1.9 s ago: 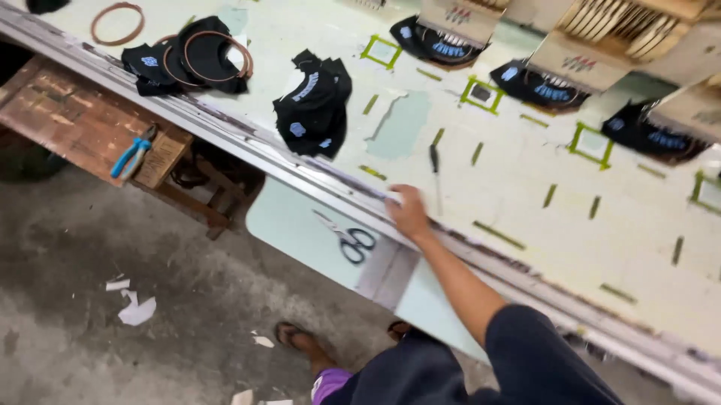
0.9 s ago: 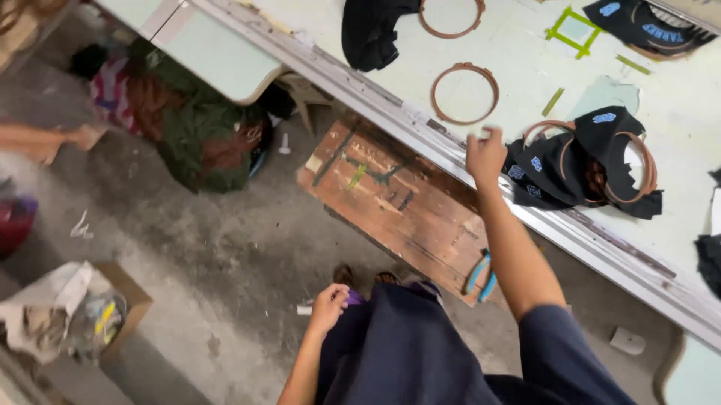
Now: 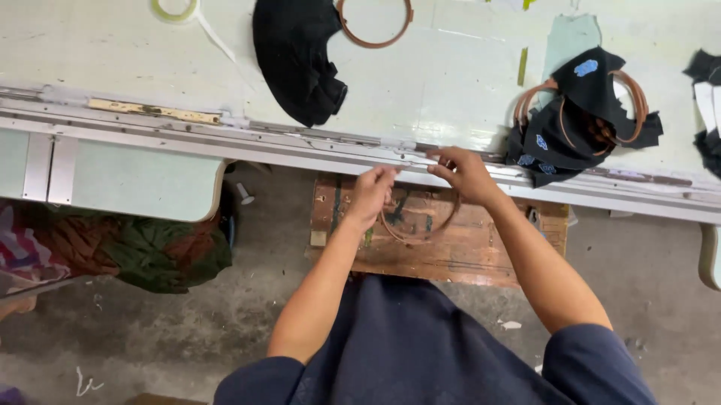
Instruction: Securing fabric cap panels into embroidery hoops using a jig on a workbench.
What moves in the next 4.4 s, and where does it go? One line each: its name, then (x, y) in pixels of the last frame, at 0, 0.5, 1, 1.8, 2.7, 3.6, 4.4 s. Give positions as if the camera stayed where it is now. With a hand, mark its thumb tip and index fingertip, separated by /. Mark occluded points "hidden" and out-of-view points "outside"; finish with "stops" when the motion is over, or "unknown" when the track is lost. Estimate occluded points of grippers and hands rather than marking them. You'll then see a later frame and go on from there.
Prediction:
brown outer embroidery hoop ring: (419, 204) (385, 156) (374, 219) (369, 215) (370, 209) stops
thin brown inner hoop ring: (419, 201) (453, 136) (445, 131) stops
black fabric panel with blue logo: (295, 58) (295, 58) (295, 58) (295, 58) (282, 43) (359, 231) (365, 251)
left hand: (389, 170)/(396, 169) (351, 164)/(353, 165) (344, 222)/(343, 214) (341, 224)/(338, 209) (290, 84)/(293, 88) (334, 221)/(327, 216) (371, 237)/(368, 229)
right hand: (430, 170)/(429, 153) (472, 120)/(470, 115) (401, 229)/(404, 217) (402, 225)/(402, 210) (365, 200)/(376, 184) (409, 242)/(412, 244) (378, 243)/(381, 238)

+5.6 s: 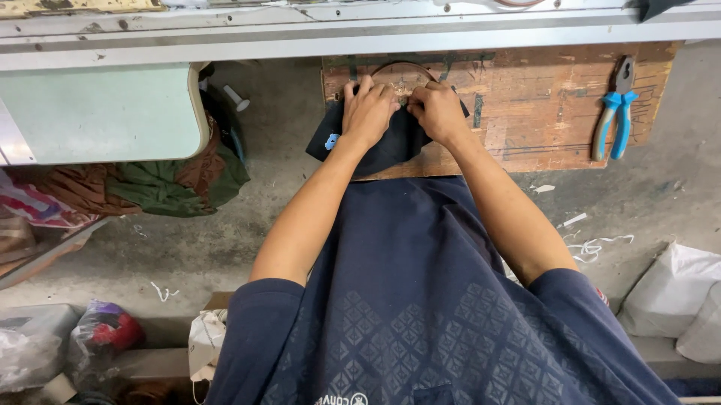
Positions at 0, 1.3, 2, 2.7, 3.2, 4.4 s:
left hand: (398, 104)/(389, 101) (398, 138)/(397, 109) (394, 129)/(393, 110) (393, 122)/(396, 116) (399, 108)/(393, 103) (396, 105)/(389, 100)
right hand: (412, 107)/(415, 104) (408, 137)/(413, 112) (410, 141)/(414, 112) (413, 119)/(416, 120) (410, 111)/(417, 108) (406, 109)/(413, 106)

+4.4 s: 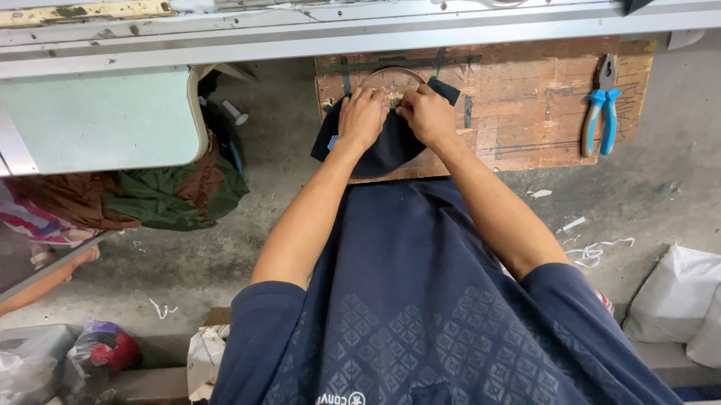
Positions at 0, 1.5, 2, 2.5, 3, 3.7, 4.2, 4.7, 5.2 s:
left hand: (390, 105)/(383, 101) (395, 144)/(389, 108) (394, 132)/(390, 105) (394, 109)/(388, 101) (396, 129)/(390, 123) (392, 111)/(387, 96) (389, 108)/(386, 96) (369, 104)/(360, 99) (359, 102)/(343, 76)
right hand: (401, 109)/(407, 106) (404, 139)/(410, 113) (403, 127)/(407, 108) (402, 107)/(407, 106) (404, 133)/(411, 128) (406, 112)/(411, 110) stops

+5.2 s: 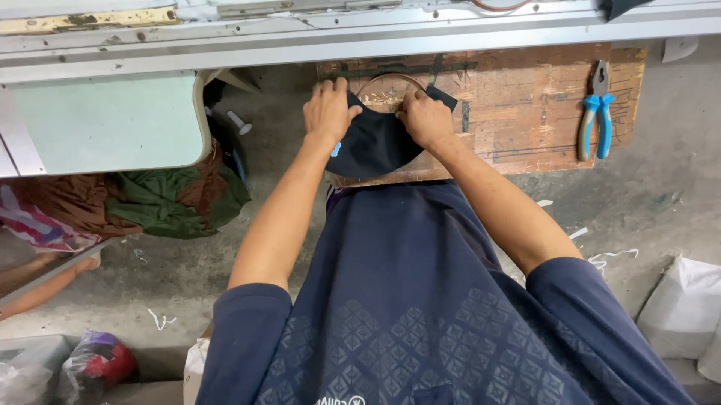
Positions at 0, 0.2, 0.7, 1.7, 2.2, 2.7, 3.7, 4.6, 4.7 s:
thin brown inner hoop ring: (501, 4) (501, 4) (501, 4) (501, 4) outside (431, 96) (390, 106) stops
black fabric panel with blue logo: (379, 143) (392, 143) (392, 143) (390, 139) stops
left hand: (358, 108)/(342, 83) (386, 114)/(383, 105) (391, 149)/(385, 112) (379, 143)/(376, 120) (384, 141)/(377, 113) (357, 115)/(362, 109) (372, 94)/(373, 71) (378, 82)/(381, 61) (377, 85)/(378, 64)
right hand: (401, 114)/(410, 110) (401, 116)/(410, 112) (401, 142)/(409, 118) (401, 150)/(411, 116) (527, 2)/(538, 12) (474, 93)/(477, 88) (417, 83)/(406, 71) (407, 85)/(406, 60) (407, 87)/(406, 67)

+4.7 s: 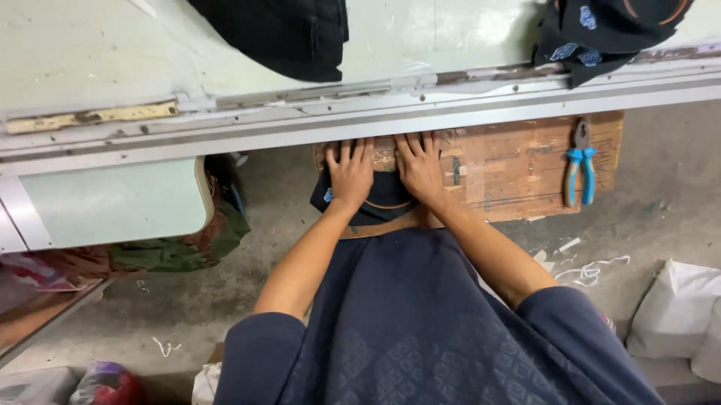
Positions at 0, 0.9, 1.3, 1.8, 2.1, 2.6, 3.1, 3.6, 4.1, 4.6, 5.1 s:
left hand: (370, 147)/(370, 130) (379, 173)/(372, 169) (371, 161)/(365, 153) (362, 158)/(355, 150) (374, 165)/(371, 151) (425, 192)/(406, 135) (359, 148)/(349, 153) (350, 149)/(342, 148) (356, 165)/(345, 161) (424, 188)/(398, 135) (412, 176)/(396, 134)
right hand: (398, 146)/(397, 128) (391, 172)/(396, 169) (403, 162)/(413, 154) (410, 147)/(422, 139) (416, 150)/(423, 141) (418, 148)/(418, 149) (346, 190)/(365, 135) (353, 183)/(367, 130) (409, 157)/(428, 144) (413, 147)/(419, 146) (418, 155)/(435, 144)

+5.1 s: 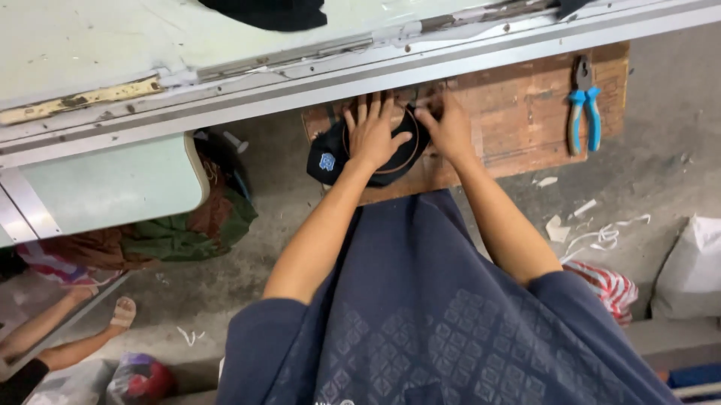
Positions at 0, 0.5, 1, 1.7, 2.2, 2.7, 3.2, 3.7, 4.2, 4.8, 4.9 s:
left hand: (408, 144)/(389, 103) (364, 137)/(368, 111) (405, 161)/(392, 118) (399, 168)/(396, 104) (386, 178)/(398, 113) (346, 136)/(332, 118) (335, 167)/(327, 139) (383, 170)/(379, 171) (383, 191)/(382, 186) (350, 140)/(339, 135) (349, 143)/(340, 141)
right hand: (413, 122)/(429, 109) (392, 130)/(431, 105) (412, 147)/(428, 158) (417, 160)/(419, 172) (405, 171)/(410, 185) (398, 185)/(403, 186) (354, 179)/(359, 114) (404, 171)/(409, 169) (405, 171)/(408, 169) (412, 126)/(420, 116) (418, 136)/(426, 126)

